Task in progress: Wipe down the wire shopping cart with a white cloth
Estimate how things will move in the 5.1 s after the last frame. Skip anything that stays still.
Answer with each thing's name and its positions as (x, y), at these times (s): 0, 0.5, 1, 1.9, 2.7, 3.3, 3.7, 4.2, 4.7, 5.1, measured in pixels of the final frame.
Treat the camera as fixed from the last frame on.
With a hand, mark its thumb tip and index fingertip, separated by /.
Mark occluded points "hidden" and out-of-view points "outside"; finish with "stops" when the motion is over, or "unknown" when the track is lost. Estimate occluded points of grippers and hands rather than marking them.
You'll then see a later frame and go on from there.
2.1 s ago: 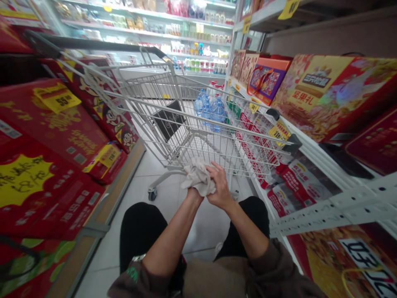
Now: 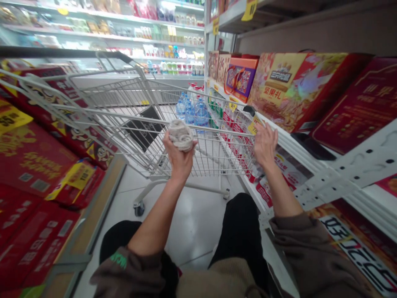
white cloth: (181, 135) (198, 141) (188, 136) (234, 166) (218, 158) (195, 149) (197, 148) (201, 151) (190, 151) (193, 160)
left hand: (194, 142)/(169, 132) (195, 146)/(198, 135) (195, 145)/(193, 131) (239, 171)/(249, 168) (221, 162)/(229, 159) (196, 153)/(198, 142) (193, 152)/(202, 145) (200, 156)/(209, 149) (187, 156)/(196, 148) (188, 163)/(198, 156)
right hand: (257, 135)/(250, 130) (254, 135)/(240, 137) (267, 135)/(245, 140) (254, 142)/(232, 146) (257, 149)/(234, 149) (227, 150)/(227, 138) (224, 146)/(226, 144) (241, 148)/(237, 145) (219, 143)/(212, 141) (229, 146)/(219, 142)

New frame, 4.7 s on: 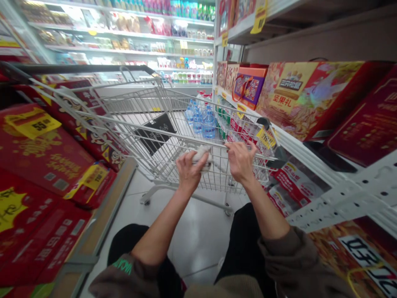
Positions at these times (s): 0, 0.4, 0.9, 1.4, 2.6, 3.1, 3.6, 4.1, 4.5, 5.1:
white cloth: (200, 156) (202, 165) (176, 159) (146, 157) (127, 162) (109, 167) (124, 181) (150, 184) (149, 191) (128, 172)
wire shopping cart: (180, 139) (176, 142) (176, 145) (171, 146) (165, 154) (156, 153) (153, 155) stops
left hand: (197, 161)/(205, 154) (196, 168)/(207, 161) (177, 164)/(180, 152) (150, 165)/(148, 149) (130, 170)/(130, 159) (112, 171)/(111, 161) (122, 181)/(124, 171) (144, 192)/(146, 177) (148, 195)/(148, 181) (136, 179)/(120, 168)
right hand: (229, 150)/(221, 148) (239, 154)/(229, 149) (220, 150)/(212, 146) (202, 151)/(201, 145) (198, 156)/(197, 146) (151, 151)/(155, 142) (149, 158)/(151, 141) (148, 157)/(147, 139) (151, 159)/(148, 141) (155, 159)/(148, 142)

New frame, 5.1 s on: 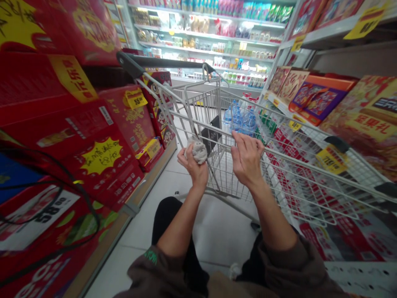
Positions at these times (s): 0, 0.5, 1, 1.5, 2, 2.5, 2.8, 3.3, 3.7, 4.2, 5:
white cloth: (198, 152) (202, 156) (214, 154) (226, 155) (234, 156) (245, 164) (251, 164) (268, 168) (278, 174) (292, 179) (303, 192)
wire shopping cart: (231, 145) (233, 147) (238, 147) (242, 146) (246, 145) (249, 146) (252, 145) (256, 146) (260, 146) (266, 149) (266, 148)
left hand: (201, 159)/(194, 147) (204, 161)/(201, 149) (213, 163)/(218, 152) (228, 163)/(229, 153) (237, 163)/(238, 154) (248, 171)/(258, 167) (253, 173)/(266, 168) (273, 177)/(285, 175) (282, 184)/(292, 182) (298, 189)/(310, 189) (313, 201)/(322, 202)
right hand: (234, 148)/(231, 132) (243, 151)/(240, 132) (262, 156)/(253, 138) (281, 158)/(271, 138) (284, 159)/(272, 141) (299, 157)/(283, 139) (309, 157)/(292, 138) (336, 157)/(309, 138) (349, 161)/(317, 142) (377, 172)/(346, 149) (395, 185)/(358, 164)

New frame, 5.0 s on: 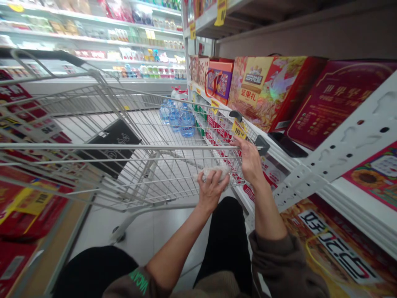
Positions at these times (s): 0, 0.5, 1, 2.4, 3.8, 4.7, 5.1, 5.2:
white cloth: (216, 173) (226, 171) (239, 169) (241, 172) (199, 180) (156, 184) (166, 182) (151, 184)
wire shopping cart: (149, 151) (157, 150) (160, 148) (157, 150) (152, 152) (148, 151) (145, 148) (144, 148)
left hand: (224, 177)/(229, 174) (235, 176)/(240, 173) (251, 173)/(254, 171) (247, 179)/(252, 176) (209, 182)/(214, 178) (167, 184)/(168, 177) (172, 183)/(174, 175) (159, 184)/(157, 175)
right hand: (247, 145)/(232, 135) (260, 144)/(241, 133) (262, 143)/(246, 132) (268, 175)/(257, 162) (243, 179)/(234, 168) (239, 179)/(229, 169) (236, 180)/(228, 170) (235, 181)/(228, 170)

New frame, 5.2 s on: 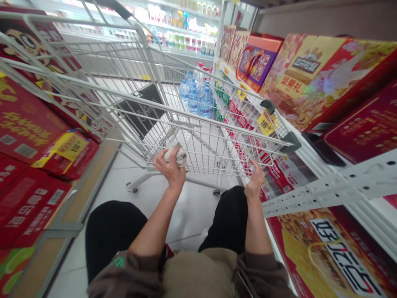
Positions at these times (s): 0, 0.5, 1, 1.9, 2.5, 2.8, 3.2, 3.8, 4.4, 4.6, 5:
white cloth: (175, 156) (176, 158) (153, 150) (125, 154) (109, 152) (122, 155) (118, 156) (138, 157) (143, 164) (139, 160) (156, 168)
wire shopping cart: (174, 120) (173, 121) (174, 123) (165, 124) (151, 123) stops
left hand: (182, 158)/(182, 149) (181, 162)/(188, 162) (158, 157)/(153, 143) (128, 159)/(126, 146) (115, 156)/(112, 144) (128, 161)/(130, 155) (125, 161)/(126, 153) (146, 163)/(149, 158) (144, 169)/(149, 159) (144, 167)/(143, 156) (159, 173)/(167, 166)
right hand: (258, 172)/(250, 160) (255, 173)/(250, 162) (254, 173)/(249, 161) (219, 165)/(224, 150) (181, 133)/(186, 112) (182, 132)/(186, 112) (182, 132)/(187, 113) (182, 134)/(188, 114) stops

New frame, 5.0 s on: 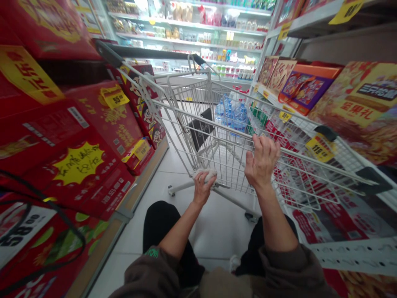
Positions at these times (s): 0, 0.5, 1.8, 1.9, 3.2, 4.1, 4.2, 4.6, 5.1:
white cloth: (206, 176) (211, 176) (228, 171) (227, 175) (246, 184) (264, 195) (268, 192) (274, 197) (280, 197)
wire shopping cart: (222, 139) (225, 141) (229, 143) (230, 144) (238, 142) (245, 140) (246, 139) (252, 142) (261, 143)
left hand: (207, 181)/(216, 176) (215, 182)/(222, 176) (236, 179)/(240, 179) (236, 181)/(240, 181) (252, 191)/(259, 190) (269, 200)/(275, 200) (272, 201)/(280, 200) (282, 204)/(288, 203) (285, 204)/(293, 204)
right hand: (248, 153)/(254, 135) (249, 154)/(254, 136) (255, 158)/(259, 138) (264, 162)/(260, 141) (307, 185)/(302, 168) (323, 185)/(302, 170) (330, 187)/(306, 170) (356, 191)/(316, 170) (379, 203)/(337, 179)

